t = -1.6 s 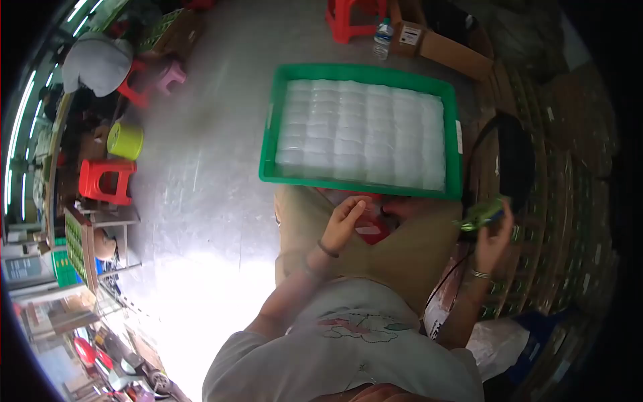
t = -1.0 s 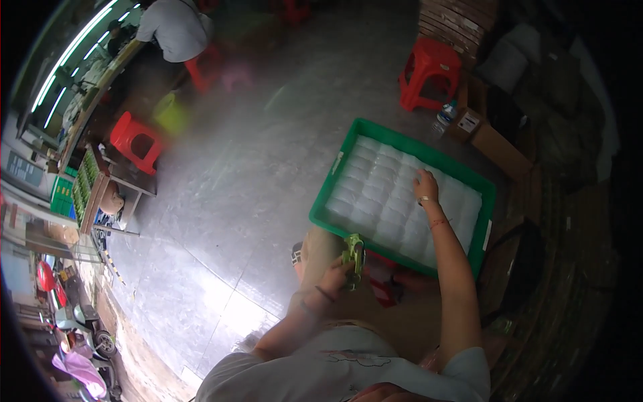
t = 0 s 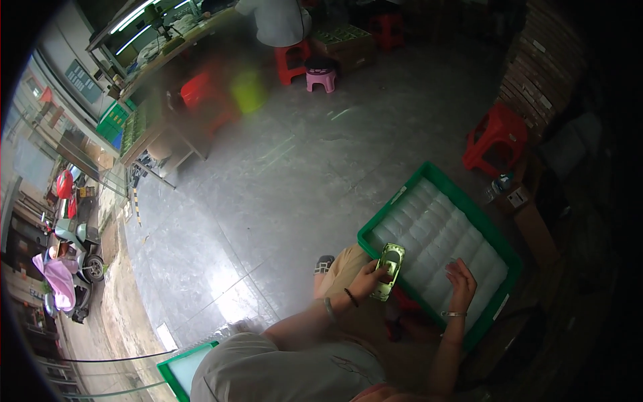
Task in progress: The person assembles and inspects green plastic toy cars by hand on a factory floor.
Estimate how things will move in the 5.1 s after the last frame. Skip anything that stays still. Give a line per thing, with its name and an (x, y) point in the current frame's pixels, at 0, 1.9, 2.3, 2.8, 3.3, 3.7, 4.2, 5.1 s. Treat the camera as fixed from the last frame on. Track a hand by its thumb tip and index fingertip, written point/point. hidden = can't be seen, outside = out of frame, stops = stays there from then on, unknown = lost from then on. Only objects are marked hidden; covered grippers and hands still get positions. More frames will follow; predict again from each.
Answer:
green toy car shell: (387, 271) (405, 289) (405, 291) (398, 293) (404, 286) (404, 288) (411, 290) outside
clear plastic car window: (452, 269) (404, 282) (402, 283) (403, 279) (404, 276) (404, 278) (411, 280) hidden
left hand: (391, 268)/(389, 261) (394, 274)/(400, 278) (397, 277)/(401, 280) (393, 283)/(391, 281) (398, 278)/(394, 280) (399, 280)/(397, 280) (403, 284)/(402, 282) (410, 305)/(411, 305)
right hand: (458, 269)/(459, 260) (416, 276)/(419, 268) (411, 278)/(413, 272) (409, 282)/(409, 277) (406, 282)/(409, 281) (405, 283)/(407, 285) (410, 289)/(413, 290) outside

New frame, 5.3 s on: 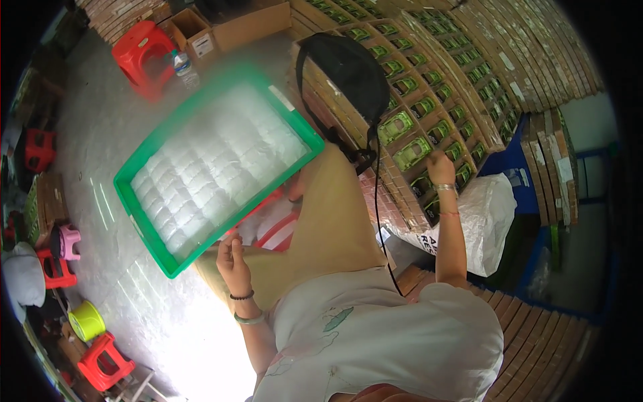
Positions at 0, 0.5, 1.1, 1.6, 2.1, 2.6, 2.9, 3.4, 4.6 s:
green toy car shell: (422, 186) (449, 150) (213, 275) (215, 282) (212, 253) (218, 250) (212, 257) (217, 255) (222, 248)
clear plastic car window: hidden hidden (178, 220) (174, 220) (222, 216) (200, 257) (201, 258) (207, 255) (213, 240)
left hand: (235, 240)/(238, 234) (247, 237)/(254, 230) (214, 275)/(213, 263) (213, 283)/(210, 276) (197, 263)/(208, 248) (201, 263)/(209, 244) (200, 265)/(208, 246) (204, 263)/(211, 245) (214, 250)/(214, 249)
right hand: (428, 163)/(435, 152) (431, 159)/(432, 134) (184, 223)/(175, 216) (178, 220)/(172, 215) (224, 215)/(218, 209) (202, 239)/(195, 235) (203, 244)/(194, 243) (204, 244)/(196, 243) (218, 243)/(222, 237)

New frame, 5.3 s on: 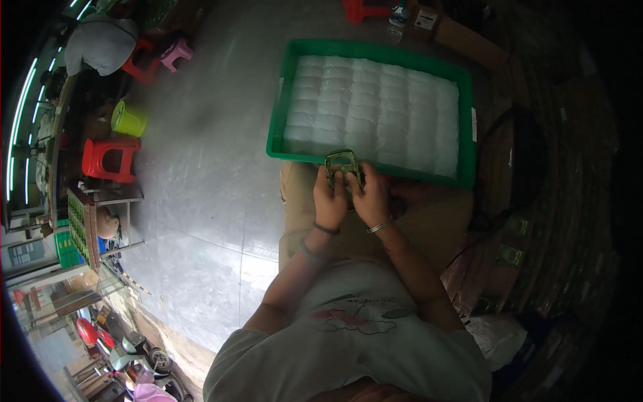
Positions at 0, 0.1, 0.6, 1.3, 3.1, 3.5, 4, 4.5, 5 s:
green toy car shell: (343, 176) (344, 176) (455, 222) (489, 276) hidden hidden (503, 279) stops
green toy car shell: hidden hidden (504, 308) (504, 308) (287, 182) (287, 183) (350, 169) (358, 182) (361, 183)
clear plastic car window: hidden hidden hidden hidden (348, 81) (390, 119) (380, 160) (358, 172) (359, 175)
left hand: (340, 173)/(340, 169) (345, 172)/(344, 167) (387, 203)/(391, 192) (375, 188)/(379, 188) (304, 172)/(305, 171) (309, 164)/(311, 165) (331, 160)/(354, 163) (333, 166)/(353, 164) (336, 168)/(356, 171)
right hand: (350, 175)/(355, 171) (355, 174)/(362, 171) (466, 226)/(472, 222) (500, 286)/(511, 286) (355, 85)/(351, 80) (390, 113)/(387, 104) (392, 153)/(392, 147) (372, 167)/(369, 158) (366, 163)/(366, 154)

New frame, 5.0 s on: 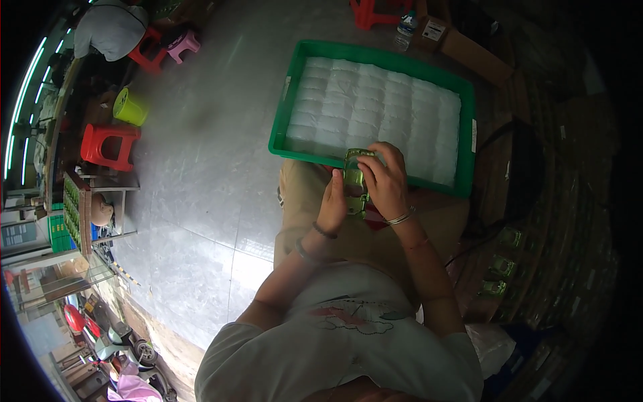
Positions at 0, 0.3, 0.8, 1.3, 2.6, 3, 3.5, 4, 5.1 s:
green toy car shell: (358, 183) (356, 183) (352, 180) (357, 179) (477, 252) (480, 314) stops
green toy car shell: (504, 312) (504, 312) (504, 312) (504, 312) (504, 312) (504, 312) (502, 311) (524, 310) (286, 187)
left hand: (333, 169)/(353, 173) (342, 171)/(354, 174) (345, 174)/(346, 173) (349, 174)/(350, 175) (374, 193)/(377, 183) (376, 188)/(378, 188) (368, 187)/(371, 186) (381, 200)/(383, 199) (291, 190)/(293, 182)
right hand: (363, 165)/(364, 156) (361, 168)/(361, 160) (359, 170)/(363, 163) (357, 173)/(363, 176) (466, 249)/(475, 245) (476, 320)/(494, 322) (498, 309)/(497, 311) (522, 305)/(527, 310) (311, 107)/(306, 102)

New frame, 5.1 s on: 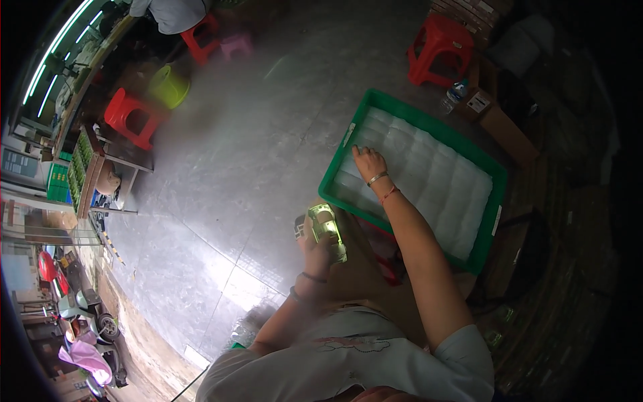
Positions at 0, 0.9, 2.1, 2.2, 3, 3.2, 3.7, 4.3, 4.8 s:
green toy car shell: (328, 233) (383, 239) (379, 239) (379, 240) (378, 243) (378, 245) (379, 249) (377, 250) (381, 236)
clear plastic car window: (359, 150) (383, 234) (380, 233) (379, 234) hidden hidden hidden hidden (384, 225)
left hand: (327, 235)/(331, 227) (357, 225)/(373, 225) (356, 225)/(368, 223) (355, 225)/(368, 223) (369, 228)/(374, 228) (375, 233)/(375, 230) (376, 238)/(373, 235) (374, 238)/(371, 237) (376, 232)/(374, 230)
right hand: (362, 156)/(359, 149) (399, 231)/(397, 222) (386, 225)/(386, 217) (387, 224)/(387, 216) (388, 227)/(382, 218) (388, 230)/(383, 222) (390, 233)/(390, 231) (387, 236)/(386, 231) (385, 233)/(388, 231)

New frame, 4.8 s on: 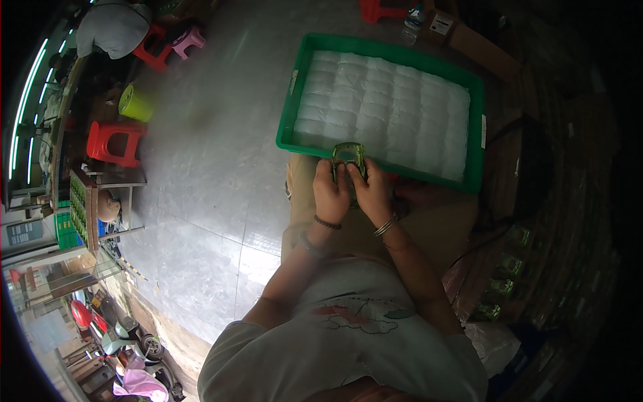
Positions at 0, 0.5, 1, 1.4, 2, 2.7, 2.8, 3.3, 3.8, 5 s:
green toy car shell: (349, 171) (352, 174) (366, 175) (507, 289) (512, 288) hidden hidden hidden hidden hidden
green toy car shell: hidden hidden hidden (532, 313) (528, 306) (427, 207) (371, 215) (321, 187) (328, 179) (367, 183)
clear plastic car window: hidden hidden hidden hidden hidden hidden hidden (309, 126) (322, 108) (372, 174)
left hand: (341, 168)/(339, 167) (345, 172)/(344, 169) (370, 182)/(370, 172) (384, 191)/(388, 187) (371, 186)/(373, 183) (372, 194)/(382, 192) (363, 193)/(377, 190) (321, 177)/(328, 173) (323, 165)/(329, 158) (342, 166)/(363, 163)
right hand: (349, 166)/(354, 164) (355, 170)/(360, 169) (381, 181)/(389, 178) (515, 293)/(518, 292) (514, 296)/(521, 297) (432, 214)/(450, 187) (381, 214)/(390, 180) (319, 127)/(313, 116) (332, 110)/(319, 94) (391, 165)/(395, 158)

